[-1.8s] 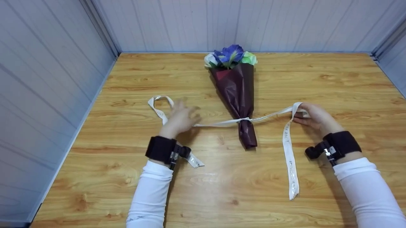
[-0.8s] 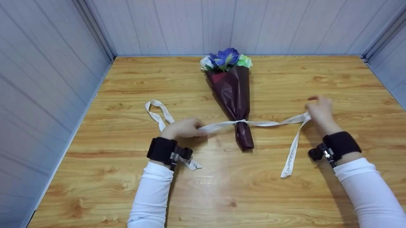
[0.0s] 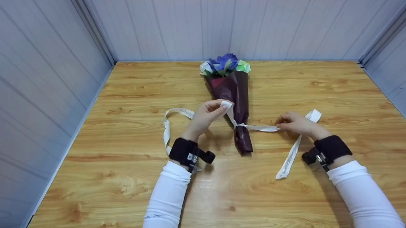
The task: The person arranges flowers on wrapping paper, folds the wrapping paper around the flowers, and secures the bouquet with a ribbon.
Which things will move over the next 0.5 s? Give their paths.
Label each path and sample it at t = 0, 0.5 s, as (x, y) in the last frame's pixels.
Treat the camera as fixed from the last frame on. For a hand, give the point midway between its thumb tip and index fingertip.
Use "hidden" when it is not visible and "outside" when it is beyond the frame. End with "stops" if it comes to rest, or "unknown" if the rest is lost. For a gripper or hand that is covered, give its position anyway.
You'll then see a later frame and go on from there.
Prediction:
right hand: (274, 125) (287, 123)

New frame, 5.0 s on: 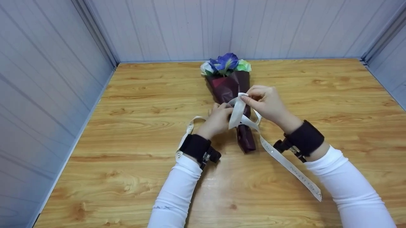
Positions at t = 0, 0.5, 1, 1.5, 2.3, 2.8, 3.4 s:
white printed ribbon: (241, 119) (239, 118) (236, 118) (238, 118) (239, 126) stops
left hand: (236, 117) (210, 97) (176, 77) (188, 75) (267, 142) (271, 150) (243, 103)
right hand: (240, 98) (243, 99) (243, 98) (246, 98) (250, 93) (251, 97) (248, 97)

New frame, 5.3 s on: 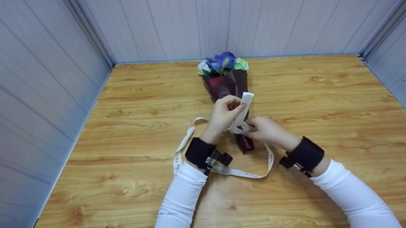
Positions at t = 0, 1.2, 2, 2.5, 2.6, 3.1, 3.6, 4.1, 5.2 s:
white printed ribbon: (237, 127) (240, 122) (239, 127) (239, 127) (239, 127) (238, 125) (240, 119) (241, 111) (243, 111)
left hand: (243, 104) (242, 104) (240, 104) (241, 104) (241, 104) (239, 103) (234, 100) (224, 99) (222, 100)
right hand: (244, 131) (250, 113) (251, 114) (247, 126) (248, 127) (246, 127) (252, 115) (257, 107) (271, 99)

